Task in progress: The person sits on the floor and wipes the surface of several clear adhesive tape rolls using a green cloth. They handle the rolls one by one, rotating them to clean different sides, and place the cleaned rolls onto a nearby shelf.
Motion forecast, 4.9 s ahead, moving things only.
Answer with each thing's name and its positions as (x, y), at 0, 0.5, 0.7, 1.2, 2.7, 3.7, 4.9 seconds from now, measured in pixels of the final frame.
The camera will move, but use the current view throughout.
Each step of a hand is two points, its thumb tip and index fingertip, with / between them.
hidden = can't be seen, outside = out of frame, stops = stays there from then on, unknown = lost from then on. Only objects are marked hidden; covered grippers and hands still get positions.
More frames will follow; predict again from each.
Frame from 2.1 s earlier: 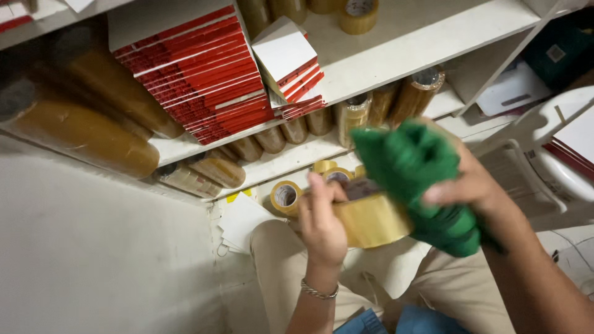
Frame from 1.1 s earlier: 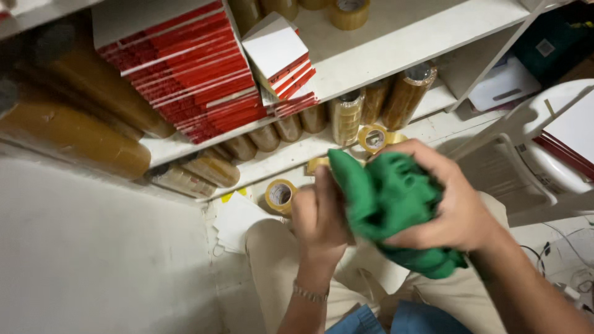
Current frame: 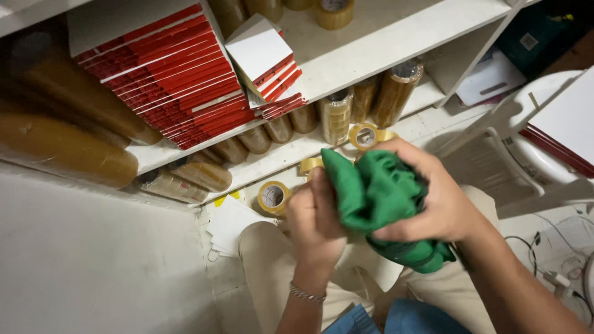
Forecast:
green cloth: (386, 202) (391, 195) (397, 195) (421, 193) (401, 188) (402, 180) (395, 176)
left hand: (318, 176)/(332, 217) (332, 180)/(340, 219) (318, 180)/(337, 217) (311, 182)/(342, 224) (352, 188)/(359, 208) (332, 177)/(351, 185) (338, 171)/(349, 195)
right hand: (385, 233)/(370, 161) (390, 211)/(374, 156) (388, 220)/(378, 157) (411, 242)/(392, 162) (397, 215)/(384, 151) (393, 204)/(385, 139) (386, 195)/(379, 140)

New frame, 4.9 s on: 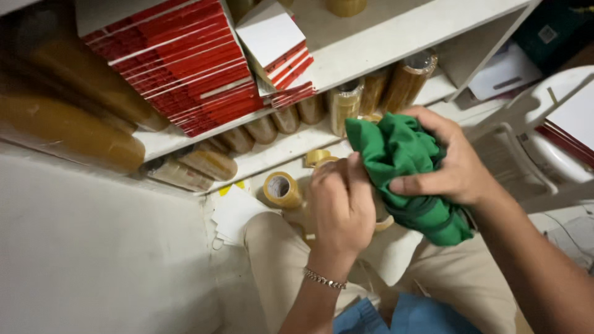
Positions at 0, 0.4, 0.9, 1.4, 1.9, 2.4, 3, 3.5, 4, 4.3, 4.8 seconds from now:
green cloth: (409, 173) (416, 173) (428, 173) (410, 175) (446, 162) (413, 182) (445, 158) (417, 184) (439, 169) (437, 163) (410, 194)
clear yellowish tape roll: (381, 213) (369, 208) (377, 204) (369, 201) (382, 199) (375, 219) (383, 197) (369, 202) (382, 203) (382, 200) (365, 214)
left hand: (352, 167)/(362, 192) (319, 172)/(347, 204) (329, 172)/(351, 202) (329, 157)/(339, 206) (316, 165)/(357, 204) (340, 155)/(357, 201) (320, 162)/(359, 194) (327, 162)/(349, 191) (329, 166)/(351, 199) (329, 158)/(364, 191) (325, 172)/(345, 209)
right hand: (400, 193)/(394, 136) (407, 188)/(398, 139) (425, 185)/(399, 132) (410, 197)/(395, 131) (464, 175)/(425, 129) (412, 206)/(400, 137) (459, 175)/(428, 108) (419, 206)/(403, 130) (447, 190)/(421, 128) (435, 180)/(419, 123) (408, 217)/(392, 149)

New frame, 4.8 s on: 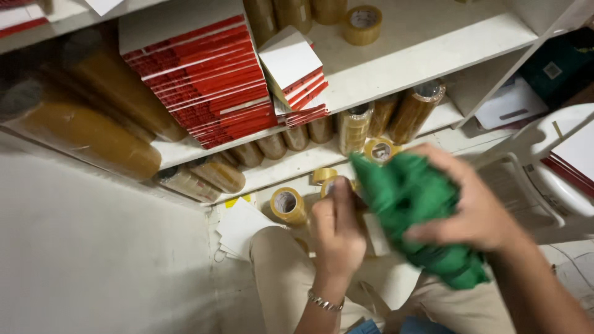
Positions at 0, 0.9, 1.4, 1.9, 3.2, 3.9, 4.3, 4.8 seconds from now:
green cloth: (418, 212) (429, 195) (415, 195) (417, 198) (430, 199) (419, 218) (427, 208) (437, 198)
clear yellowish tape roll: (373, 228) (378, 218) (384, 233) (374, 220) (397, 229) (375, 241) (379, 234) (384, 225)
left hand: (337, 186)/(354, 223) (342, 182)/(359, 219) (362, 183)/(364, 215) (336, 185)/(357, 215) (375, 192)/(378, 217) (336, 189)/(350, 214) (368, 185)/(370, 220) (341, 190)/(363, 222)
right hand: (415, 234)/(401, 168) (428, 227)/(412, 155) (404, 205)/(397, 159) (412, 210)/(402, 156) (424, 218)/(410, 156) (422, 254)/(406, 170) (423, 226)/(413, 167) (436, 221)/(420, 160)

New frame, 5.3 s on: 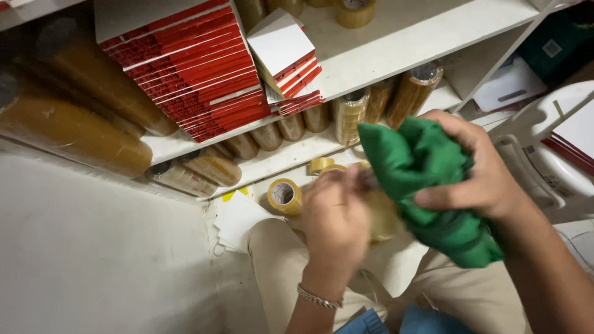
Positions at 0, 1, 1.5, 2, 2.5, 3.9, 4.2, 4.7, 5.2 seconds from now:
green cloth: (429, 186) (434, 162) (424, 163) (435, 147) (396, 163) (447, 149) (437, 144) (437, 174) (450, 154)
clear yellowish tape roll: (379, 210) (385, 185) (368, 187) (384, 167) (367, 209) (385, 175) (380, 175) (376, 191) (387, 182)
left hand: (353, 173)/(361, 206) (347, 141)/(356, 187) (314, 143)/(346, 184) (340, 120)/(364, 171) (336, 125)/(340, 182) (350, 137)/(364, 176) (327, 128)/(363, 170) (319, 143)/(358, 186) (327, 129)/(366, 181)
right hand: (416, 203)/(408, 146) (429, 172)/(417, 123) (410, 184)/(392, 118) (427, 163)/(410, 109) (394, 183)/(386, 117) (447, 161)/(428, 109) (442, 156)/(420, 97) (454, 185)/(433, 147) (456, 156)/(430, 105)

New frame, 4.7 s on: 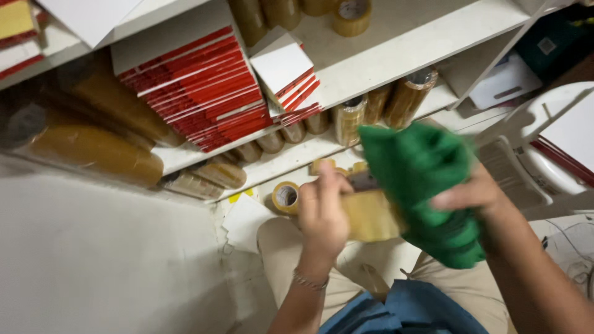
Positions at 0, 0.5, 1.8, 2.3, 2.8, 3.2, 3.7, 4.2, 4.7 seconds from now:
green cloth: (424, 189) (434, 173) (410, 192) (441, 174) (425, 178) (447, 173) (411, 190) (413, 178) (432, 156)
clear yellowish tape roll: (369, 208) (378, 202) (370, 208) (379, 206) (378, 199) (388, 200) (382, 196) (376, 191) (371, 188)
left hand: (319, 167)/(354, 202) (326, 157)/(361, 200) (334, 167)/(355, 204) (315, 166)/(349, 211) (340, 160)/(358, 207) (329, 158)/(364, 200) (355, 161)/(350, 202) (363, 161)/(367, 198) (302, 153)/(337, 188)
right hand: (438, 200)/(421, 165) (439, 177)/(418, 127) (409, 209)/(402, 140) (449, 181)/(421, 152) (408, 198)/(407, 138) (455, 168)/(407, 143) (409, 200)/(403, 148) (408, 198)/(401, 142) (432, 150)/(404, 132)

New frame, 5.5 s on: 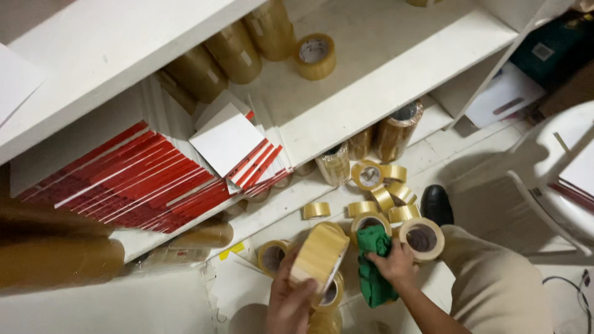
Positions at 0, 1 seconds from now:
green cloth: (375, 264) (429, 163)
clear yellowish tape roll: (319, 258) (455, 81)
left hand: (316, 285)/(307, 253) (458, 113)/(444, 108)
right hand: (368, 257)/(395, 243) (472, 97)/(487, 73)

